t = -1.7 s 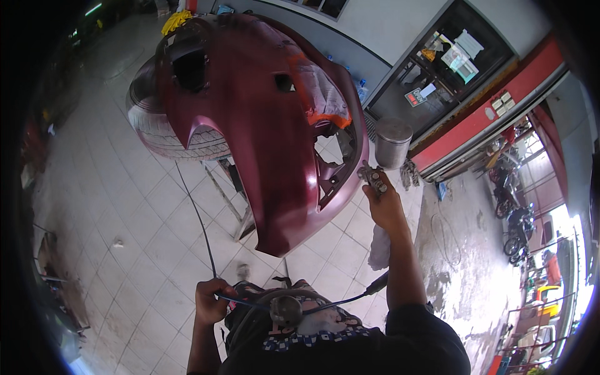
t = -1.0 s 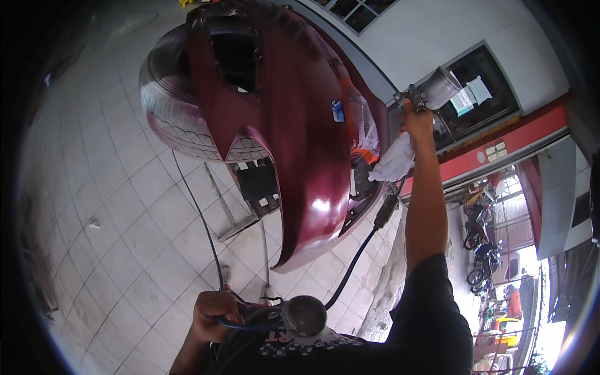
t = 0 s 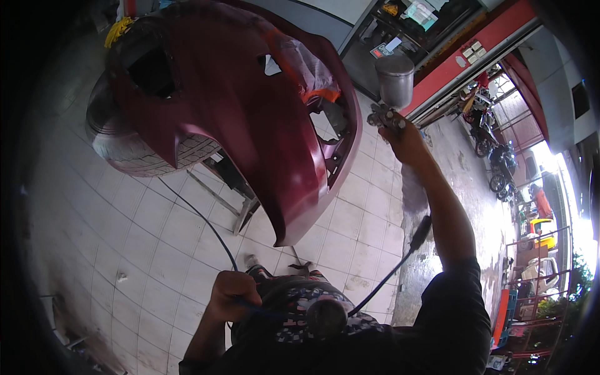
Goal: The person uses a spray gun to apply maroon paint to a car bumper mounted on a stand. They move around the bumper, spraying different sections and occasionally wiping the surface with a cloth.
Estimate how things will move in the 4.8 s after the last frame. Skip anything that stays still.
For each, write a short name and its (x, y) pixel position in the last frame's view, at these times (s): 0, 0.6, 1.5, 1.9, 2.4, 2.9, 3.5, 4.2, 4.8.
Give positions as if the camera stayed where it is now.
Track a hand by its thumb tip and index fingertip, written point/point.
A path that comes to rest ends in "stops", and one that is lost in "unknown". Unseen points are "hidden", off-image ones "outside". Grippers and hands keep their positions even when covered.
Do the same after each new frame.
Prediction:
metal spray gun with paint cup: (391, 105) (395, 126) (409, 190) (398, 241) (376, 321) (316, 294) (243, 178) (189, 299) (58, 199)
blue and grey air hose: (248, 304) (266, 303) (255, 329) (263, 343) (272, 359) outside (192, 350) (148, 339) (65, 270)
white cloth: (412, 190) (415, 208) (394, 245) (395, 293) (380, 357) (310, 350) (243, 267) hidden hidden
left hand: (257, 304)/(252, 302) (275, 299)/(269, 300) (265, 325)/(255, 333) (264, 339)/(258, 342) (272, 351)/(269, 356) (234, 373)/outside (194, 347)/(192, 343) (143, 333)/(143, 334) (58, 268)/(63, 267)
right hand: (380, 129)/(386, 113) (385, 151)/(388, 135) (402, 202)/(396, 202) (393, 255)/(388, 257) (371, 337)/(366, 326) (302, 318)/(300, 300) (215, 208)/(228, 177) (194, 325)/(187, 307) (58, 224)/(56, 203)

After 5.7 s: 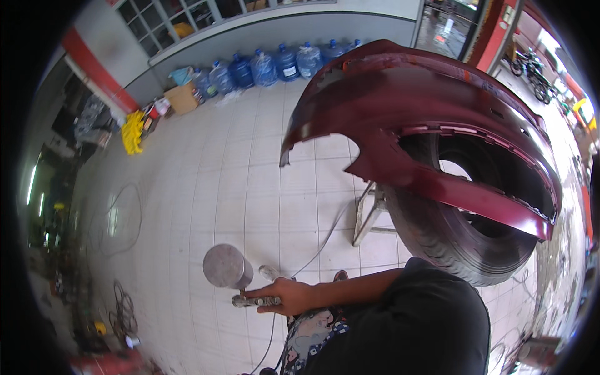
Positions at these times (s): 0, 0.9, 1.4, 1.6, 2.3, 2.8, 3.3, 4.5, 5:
metal spray gun with paint cup: (240, 286) (212, 76) (261, 50) (282, 32) (377, 23) (427, 39) (462, 57) (527, 123) (537, 123)
blue and grey air hose: hidden (166, 157) (207, 86) (253, 48) (349, 35) (399, 52) (441, 56) (519, 118) (543, 160)
white cloth: (270, 273) hidden hidden hidden hidden (401, 33) (441, 44) (519, 105) (533, 116)
right hand: (261, 311)/(243, 295) (204, 89)/(210, 80) (249, 57)/(257, 53) (270, 36)/(280, 34) (365, 19)/(374, 22) (414, 33)/(423, 39) (455, 51)/(460, 58) (527, 119)/(524, 120) (538, 125)/(537, 128)

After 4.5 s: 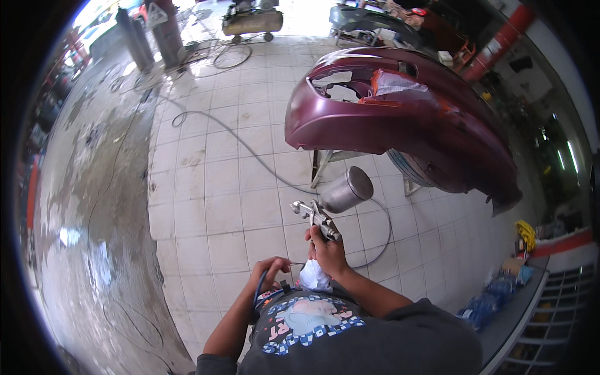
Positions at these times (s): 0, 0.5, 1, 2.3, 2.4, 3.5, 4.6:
metal spray gun with paint cup: (324, 210) (351, 167) (347, 92) (349, 85) (351, 86) (370, 65) (329, 62)
blue and grey air hose: (263, 276) (176, 197) (143, 151) (204, 102) (203, 101) (204, 93) (207, 89)
white cloth: (314, 276) (297, 226) (286, 139) (280, 120) (281, 120) (298, 100) (275, 111)
left hand: (281, 259)/(287, 264) (176, 174)/(195, 183) (139, 136)/(157, 140) (220, 96)/(213, 115) (220, 96)/(212, 115) (218, 83)/(214, 104) (221, 79)/(214, 99)
right hand: (314, 226)/(309, 231) (323, 176)/(340, 166) (321, 93)/(337, 94) (325, 81)/(338, 87) (327, 81)/(340, 87) (345, 63)/(363, 66) (307, 67)/(323, 73)

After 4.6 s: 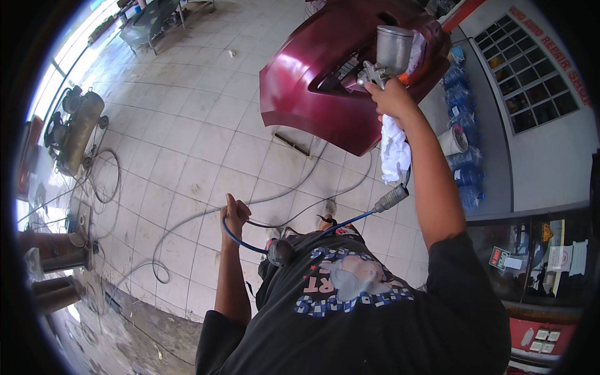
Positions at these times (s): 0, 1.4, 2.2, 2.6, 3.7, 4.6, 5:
metal spray gun with paint cup: (382, 67) (493, 72) (434, 125) (491, 104) (479, 106) (419, 159) (457, 115)
blue and grey air hose: (227, 223) (373, 232) (398, 233) (406, 233) (425, 228) (424, 228) (420, 229)
white cloth: (394, 150) (479, 133) (449, 199) (473, 162) (468, 158) (438, 197) (453, 163)
left hand: (225, 194)/(247, 217) (394, 202)/(384, 232) (415, 218)/(397, 239) (422, 217)/(405, 239) (437, 214)/(422, 233) (433, 216)/(420, 234) (430, 218)/(416, 236)
right hand: (365, 85)/(373, 79) (475, 77)/(479, 78) (427, 149)/(426, 133) (477, 112)/(480, 104) (472, 116)/(469, 107) (421, 179)/(418, 163) (450, 129)/(450, 121)

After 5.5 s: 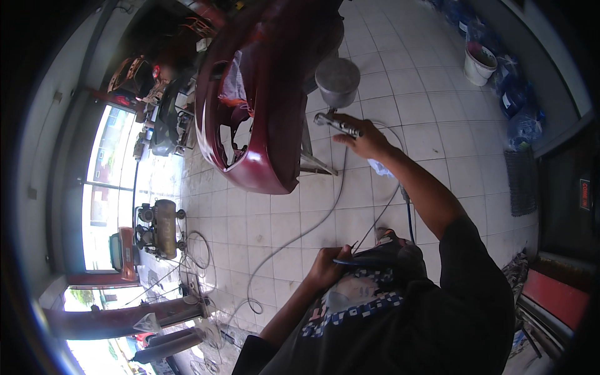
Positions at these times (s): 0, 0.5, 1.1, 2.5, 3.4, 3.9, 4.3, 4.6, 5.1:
metal spray gun with paint cup: (336, 109) (332, 140) (328, 163) (283, 158) (209, 54) (205, 29) (186, 52) (185, 40) (176, 51)
blue and grey air hose: (338, 261) (340, 257) (333, 256) (312, 255) (265, 230) (275, 210) (263, 218) (240, 233) (216, 243)
white cloth: (380, 168) (382, 183) (375, 202) (321, 221) (259, 79) (259, 50) (231, 68) (227, 70) (212, 81)
left hand: (347, 244)/(347, 264) (349, 242)/(349, 262) (340, 243)/(341, 264) (313, 261)/(313, 266) (255, 234)/(260, 232) (265, 214)/(269, 215) (253, 221)/(261, 223) (231, 236)/(241, 237) (209, 244)/(219, 248)
right hand: (332, 139)/(330, 115) (336, 166)/(331, 146) (333, 187)/(325, 168) (283, 188)/(286, 159) (209, 72)/(219, 58) (208, 47)/(214, 34) (187, 66)/(200, 59) (189, 56)/(199, 50) (179, 62)/(190, 57)

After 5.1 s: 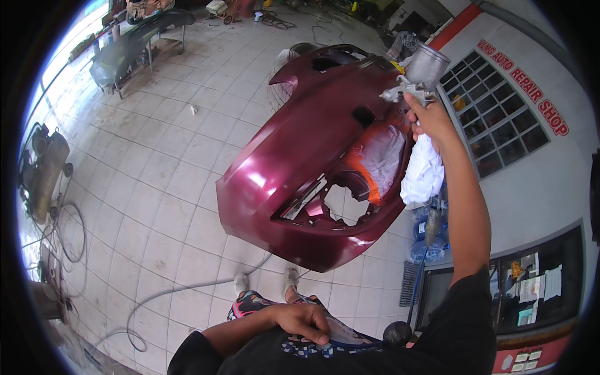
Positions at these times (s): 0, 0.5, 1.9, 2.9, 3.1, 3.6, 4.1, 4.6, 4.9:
metal spray gun with paint cup: (414, 84) (393, 79) (348, 231) (358, 331) (345, 344) (294, 364) (237, 363) (240, 358) (255, 356)
blue and grey air hose: (328, 338) (317, 339) (332, 319) (331, 362) (323, 372) outside (210, 371) (199, 368) outside
white cloth: (422, 172) (412, 173) (352, 312) outside outside outside outside hidden hidden
left hand: (326, 341)/(305, 340) (313, 340)/(294, 340) (329, 312)/(336, 302) (341, 370)/(341, 362) outside/(334, 370) outside outside (203, 364)/(201, 363) (248, 373)/(236, 351)
right hand: (404, 95)/(404, 102) (386, 91)/(388, 97) (342, 263)/(337, 245) (354, 354)/(349, 336) (342, 365)/(338, 347) outside/(283, 370) outside/(229, 363) (224, 369)/(236, 357) (242, 372)/(251, 357)

